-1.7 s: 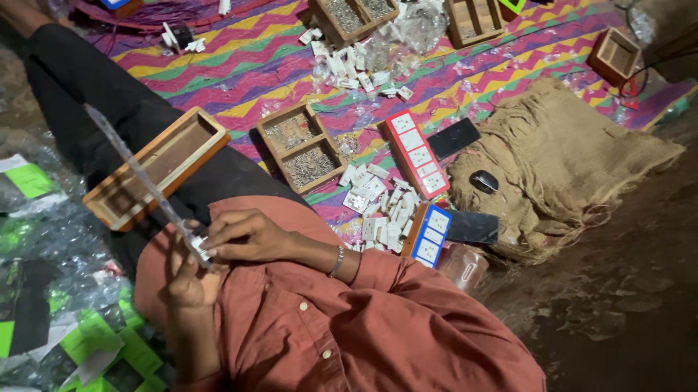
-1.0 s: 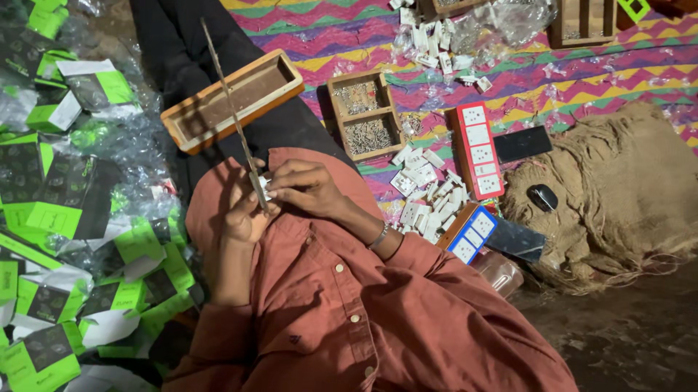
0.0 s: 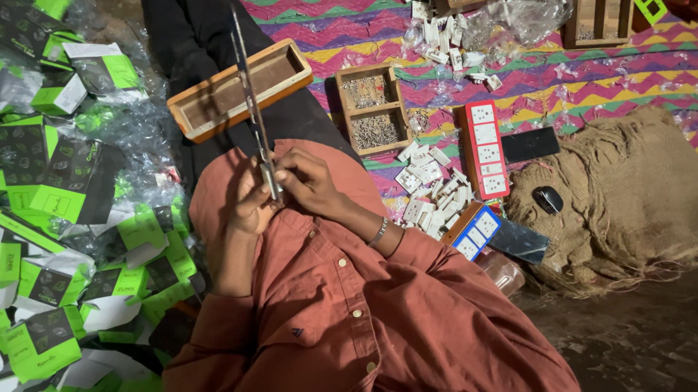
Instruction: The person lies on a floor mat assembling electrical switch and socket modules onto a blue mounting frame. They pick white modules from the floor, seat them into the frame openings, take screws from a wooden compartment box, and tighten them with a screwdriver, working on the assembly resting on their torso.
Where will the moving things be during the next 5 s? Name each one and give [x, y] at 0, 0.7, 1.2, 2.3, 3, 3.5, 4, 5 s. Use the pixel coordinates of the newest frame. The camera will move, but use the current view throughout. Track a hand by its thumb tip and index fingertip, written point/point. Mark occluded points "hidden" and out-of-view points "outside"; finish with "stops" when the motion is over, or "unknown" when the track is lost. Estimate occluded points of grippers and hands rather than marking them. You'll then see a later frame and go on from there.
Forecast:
blue mounting frame with white socket: [254, 107] [257, 111] [238, 111] [258, 104] [325, 140] [331, 152] [336, 151] [330, 151]
white switch module: hidden hidden hidden hidden hidden hidden [438, 159] [298, 166]
left hand: [269, 185]/[271, 158] [266, 188]/[268, 160] [266, 180]/[268, 155] [286, 168]/[284, 147] [296, 187]/[260, 139] [301, 195]/[283, 151] [308, 190]/[285, 150] [310, 198]/[285, 142]
right hand: [280, 170]/[278, 168] [278, 172]/[275, 169] [279, 169]/[273, 164] [298, 155]/[285, 147] [366, 134]/[370, 129] [417, 163]/[422, 147] [430, 165]/[437, 151] [300, 184]/[309, 163]

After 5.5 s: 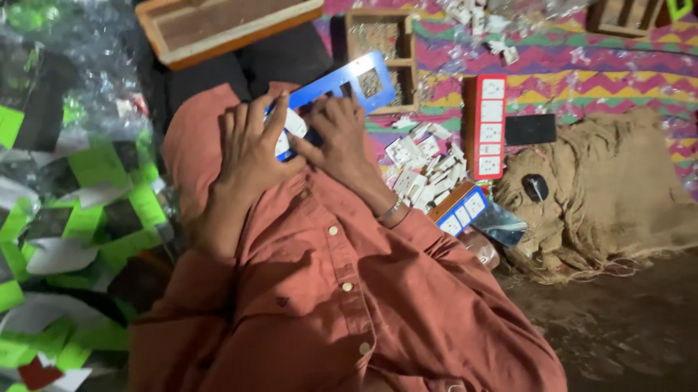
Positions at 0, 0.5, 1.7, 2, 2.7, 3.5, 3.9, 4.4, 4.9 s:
white switch module: [294, 123] [292, 119] [287, 120] [295, 122] [295, 125] [280, 125] [280, 127] [294, 123] [294, 126]
left hand: [299, 153]/[285, 95] [296, 135]/[278, 90] [290, 136]/[275, 108] [296, 138]/[279, 110] [297, 142]/[280, 114] [285, 141]/[271, 113] [286, 139]/[273, 114] [296, 140]/[280, 112] [297, 143]/[282, 112]
right hand: [291, 139]/[307, 119] [370, 100]/[372, 99] [379, 80]/[379, 79] [408, 80]/[410, 80] [304, 115]/[306, 107] [275, 116]/[277, 109] [282, 117]/[287, 112] [313, 101]/[320, 98] [296, 111]/[305, 107]

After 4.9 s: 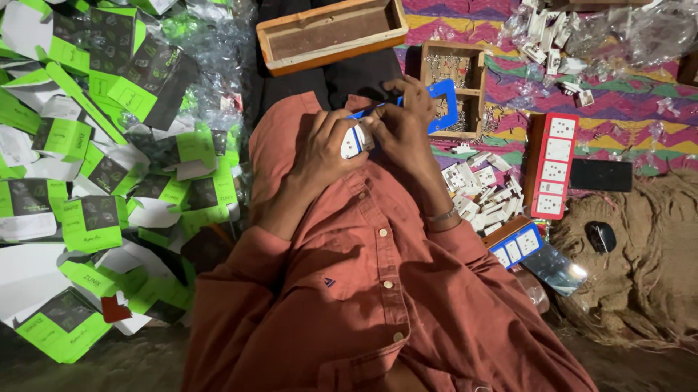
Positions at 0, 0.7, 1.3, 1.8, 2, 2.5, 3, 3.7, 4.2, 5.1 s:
blue mounting frame with white socket: [397, 118] [389, 127] [384, 127] [382, 129] [382, 128] [382, 130] [383, 131] [392, 133] [396, 130] [370, 90]
white switch module: [363, 136] [355, 142] [352, 142] [353, 141] [352, 140] [352, 142] [354, 143] [359, 142] [361, 137] [333, 120]
left hand: [363, 152]/[355, 122] [357, 150]/[350, 124] [354, 150]/[349, 126] [353, 150]/[345, 124] [353, 152]/[345, 126] [353, 152]/[346, 126] [356, 153]/[345, 128] [363, 157]/[360, 121] [359, 153]/[358, 120] [346, 135]/[328, 105]
right hand: [367, 123]/[376, 121] [350, 133]/[356, 110] [344, 136]/[343, 116] [344, 137]/[342, 116] [345, 135]/[340, 115] [346, 134]/[341, 117] [347, 136]/[344, 119] [362, 124]/[360, 113] [481, 92]/[483, 92] [425, 73]/[435, 65]

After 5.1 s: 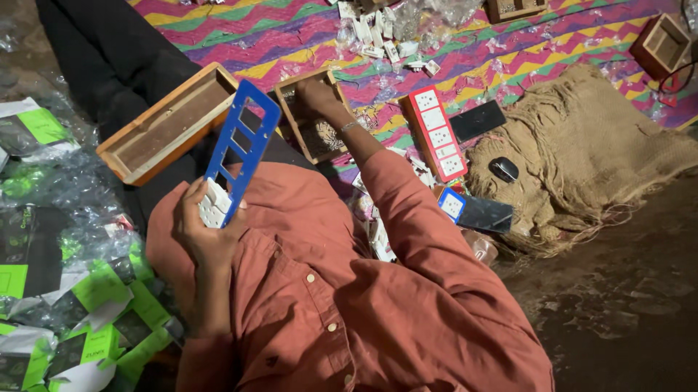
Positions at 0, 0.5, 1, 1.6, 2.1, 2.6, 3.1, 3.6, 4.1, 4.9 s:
blue mounting frame with white socket: [240, 152] [216, 143] [223, 151] [203, 149] [200, 150] [183, 153] [172, 155] [173, 154] [179, 154] [241, 154]
white switch module: [219, 196] [236, 185] [239, 186] [226, 191] [224, 192] [214, 193] [205, 196] [209, 196] [212, 197] [221, 199]
left hand: [240, 202]/[207, 185] [213, 196]/[248, 174] [215, 193]/[243, 178] [201, 199]/[220, 178] [203, 201]/[219, 180] [188, 201]/[206, 179] [175, 203]/[194, 180] [173, 206]/[192, 180] [177, 207]/[199, 177] [246, 199]/[210, 180]
right hand: [293, 107]/[297, 97] [285, 151]/[285, 152] [254, 179]/[253, 181] [246, 187]/[245, 185] [241, 188]/[247, 181] [240, 204]/[233, 177] [243, 212]/[226, 191] [246, 210]/[226, 186] [248, 209]/[221, 180] [303, 128]/[308, 122]

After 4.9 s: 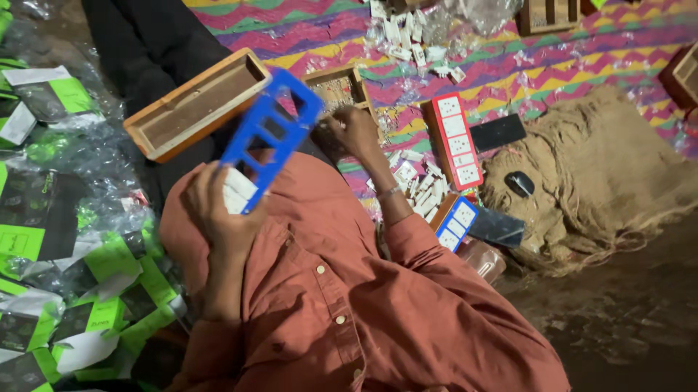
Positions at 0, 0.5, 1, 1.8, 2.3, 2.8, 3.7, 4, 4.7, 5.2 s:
blue mounting frame with white socket: [265, 142] [300, 160] [297, 160] [301, 161] [302, 160] [299, 166] [294, 165] [271, 139] [251, 126] [261, 128]
white switch module: [241, 184] [268, 183] [269, 182] [274, 181] [273, 179] [269, 185] [264, 186] [246, 178] [258, 164] [264, 166]
left hand: [265, 187]/[232, 164] [278, 195]/[258, 165] [277, 197]/[257, 170] [279, 196]/[261, 172] [279, 198]/[262, 171] [279, 205]/[261, 170] [278, 205]/[272, 188] [261, 197]/[252, 186] [230, 173]/[255, 160] [243, 175]/[254, 167]
right hand: [324, 123]/[329, 118] [338, 133]/[342, 127] [349, 121]/[355, 124] [326, 183]/[325, 172] [286, 200]/[285, 188] [290, 200]/[279, 192] [283, 224]/[275, 198] [356, 89]/[353, 86] [327, 86]/[331, 83] [339, 78]/[342, 79]

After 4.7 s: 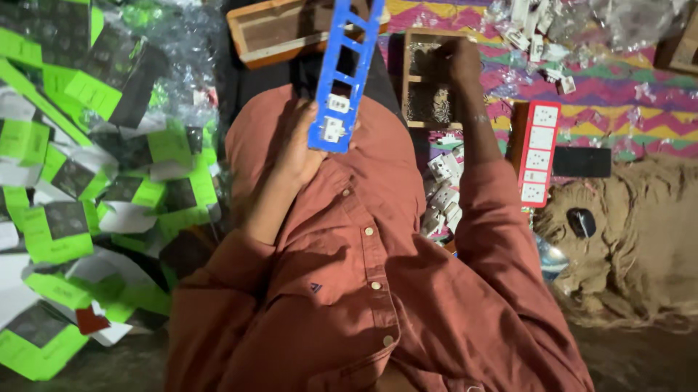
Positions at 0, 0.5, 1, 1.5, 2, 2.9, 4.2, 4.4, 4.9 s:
blue mounting frame with white socket: [347, 63] [357, 68] [363, 70] [364, 65] [361, 67] [359, 69] [368, 71] [372, 72] [347, 67]
left hand: [310, 103]/[336, 99] [323, 110]/[333, 106] [331, 112]/[334, 118] [333, 111]/[339, 121] [328, 112]/[328, 124] [329, 110]/[331, 121] [338, 114]/[337, 125] [341, 117]/[337, 128] [312, 109]/[321, 113]
right hand: [427, 49]/[432, 47] [443, 44]/[446, 47] [379, 106]/[380, 99] [342, 114]/[345, 103] [339, 110]/[350, 108] [350, 108]/[352, 105] [350, 110]/[357, 106] [353, 104]/[359, 105] [412, 80]/[395, 92]

